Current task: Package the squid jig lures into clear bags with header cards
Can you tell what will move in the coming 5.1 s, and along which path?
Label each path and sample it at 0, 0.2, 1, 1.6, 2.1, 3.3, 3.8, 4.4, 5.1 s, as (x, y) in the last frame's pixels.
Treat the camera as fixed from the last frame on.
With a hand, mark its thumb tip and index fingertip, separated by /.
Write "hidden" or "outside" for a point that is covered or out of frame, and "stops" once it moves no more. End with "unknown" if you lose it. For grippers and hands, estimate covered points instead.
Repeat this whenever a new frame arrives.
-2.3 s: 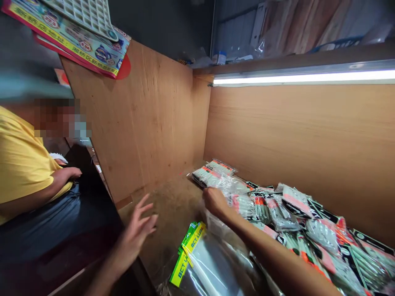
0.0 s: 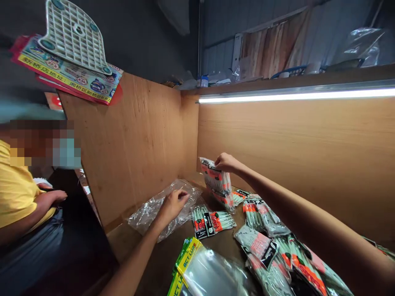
clear bulk zip bag: (217, 184) (216, 184) (221, 185) (219, 185) (219, 185) (222, 183) (219, 182) (223, 186) (220, 193)
left hand: (192, 196)/(190, 195) (208, 168)/(209, 175) (213, 164)/(211, 168) (213, 165)/(211, 168) (211, 168)/(209, 170) (208, 168)/(200, 170) (213, 163)/(209, 167) (207, 217)/(210, 207) (190, 202)/(186, 209)
right hand: (218, 167)/(218, 167) (218, 175)/(216, 173) (213, 169)/(216, 172) (212, 168)/(214, 170) (216, 167)/(218, 170) (232, 155)/(232, 155) (220, 175)/(225, 173) (228, 131)/(231, 136) (237, 156)/(238, 157)

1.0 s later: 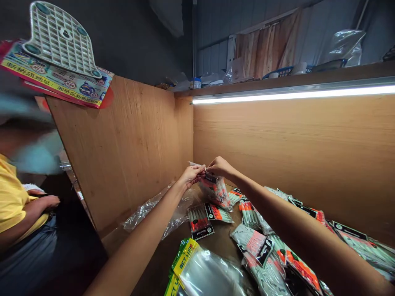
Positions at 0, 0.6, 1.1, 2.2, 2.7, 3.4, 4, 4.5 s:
clear bulk zip bag: (214, 187) (212, 186) (212, 186) (216, 184) (212, 183) (215, 187) (213, 195) (222, 191)
left hand: (207, 166)/(205, 169) (207, 166)/(206, 170) (205, 170)/(203, 172) (203, 170)/(195, 172) (207, 164)/(203, 169) (203, 218)/(205, 209) (184, 205)/(180, 212) (214, 165)/(209, 169)
right hand: (207, 170)/(210, 174) (206, 170)/(208, 172) (211, 168)/(212, 171) (226, 156)/(227, 156) (214, 176)/(219, 174) (219, 132)/(223, 137) (231, 156)/(232, 158) (247, 191)/(254, 210)

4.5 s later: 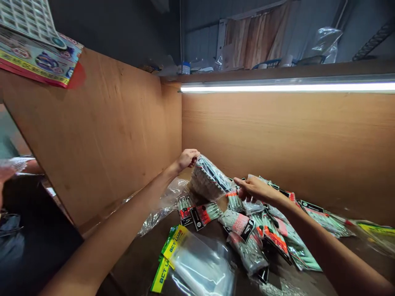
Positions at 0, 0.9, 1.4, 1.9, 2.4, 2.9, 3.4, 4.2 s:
clear bulk zip bag: (210, 179) (207, 173) (213, 160) (229, 152) (228, 155) (228, 154) (231, 152) (221, 145)
left hand: (202, 155)/(198, 159) (201, 149)/(197, 151) (195, 130)/(190, 131) (211, 130)/(205, 136) (214, 126)/(208, 132) (210, 123)/(206, 129) (218, 127)/(213, 136) (198, 127)/(200, 134)
right hand: (233, 178)/(239, 195) (228, 163)/(235, 174) (229, 127)/(238, 129) (242, 126)/(252, 127) (247, 130)/(258, 134) (245, 123)/(253, 127) (251, 116)/(248, 127) (240, 115)/(236, 121)

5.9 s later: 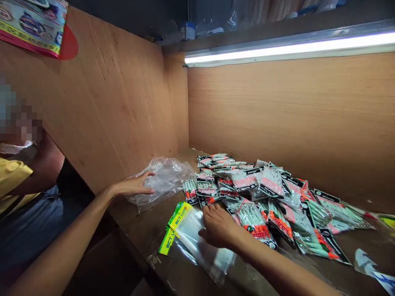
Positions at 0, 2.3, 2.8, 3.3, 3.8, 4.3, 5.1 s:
stack of empty yellow-header bags: (197, 238) outside stops
black-header lure packet: hidden (287, 173) (237, 185) (226, 183) (230, 205) (227, 200) (225, 190)
bunch of orange-and-white squid jigs: hidden (285, 173) (232, 186) (222, 183) (227, 205) (225, 201) (222, 191)
left hand: (152, 192)/(156, 175) (160, 192)/(161, 187) (220, 188)/(224, 189) (218, 182)/(225, 187) (233, 206)/(232, 209) (226, 195)/(222, 199) (220, 176)/(218, 185)
right hand: (204, 236)/(205, 219) (296, 172)/(295, 172) (258, 173)/(255, 177) (230, 199)/(226, 201) (247, 186)/(242, 180) (245, 192)/(246, 193) (258, 193)/(254, 192)

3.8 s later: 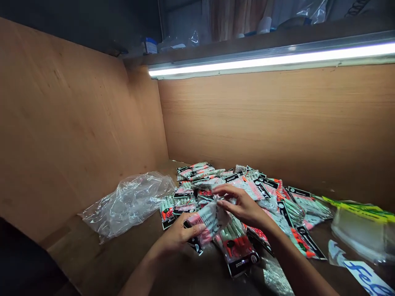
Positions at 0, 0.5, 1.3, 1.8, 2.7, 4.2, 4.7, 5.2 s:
black-header lure packet: (206, 224) (205, 219) (200, 210) (160, 157) (164, 152) (188, 241) stops
bunch of orange-and-white squid jigs: (207, 223) (205, 218) (201, 207) (159, 160) (161, 165) stops
pile of black-header lure packets: (244, 210) (244, 210) (244, 210) (244, 210) (244, 210) (244, 210) (232, 207) (233, 210)
left hand: (207, 226)/(208, 229) (201, 213)/(199, 218) (195, 192)/(195, 201) (168, 151)/(163, 154) (166, 137)/(163, 139) (194, 161)/(193, 162) (204, 163)/(203, 167) (211, 167)/(212, 169)
right hand: (220, 200)/(215, 194) (220, 207)/(221, 207) (227, 209)/(224, 208) (242, 182)/(241, 164) (246, 184)/(239, 170) (235, 199)/(229, 186) (244, 162)/(243, 166) (242, 167)/(248, 178)

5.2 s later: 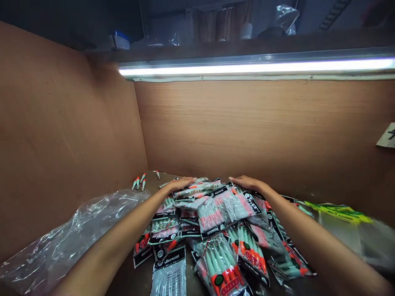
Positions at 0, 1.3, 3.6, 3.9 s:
pile of black-header lure packets: (222, 229) (230, 242) (238, 264) (238, 264)
black-header lure packet: hidden hidden (199, 176) (222, 168)
left hand: (196, 179)/(198, 181) (215, 197)/(214, 198) (206, 168)/(207, 171) (224, 169)/(219, 161)
right hand: (230, 178)/(236, 189) (226, 199)/(237, 201) (230, 199)/(224, 192) (225, 163)/(225, 158)

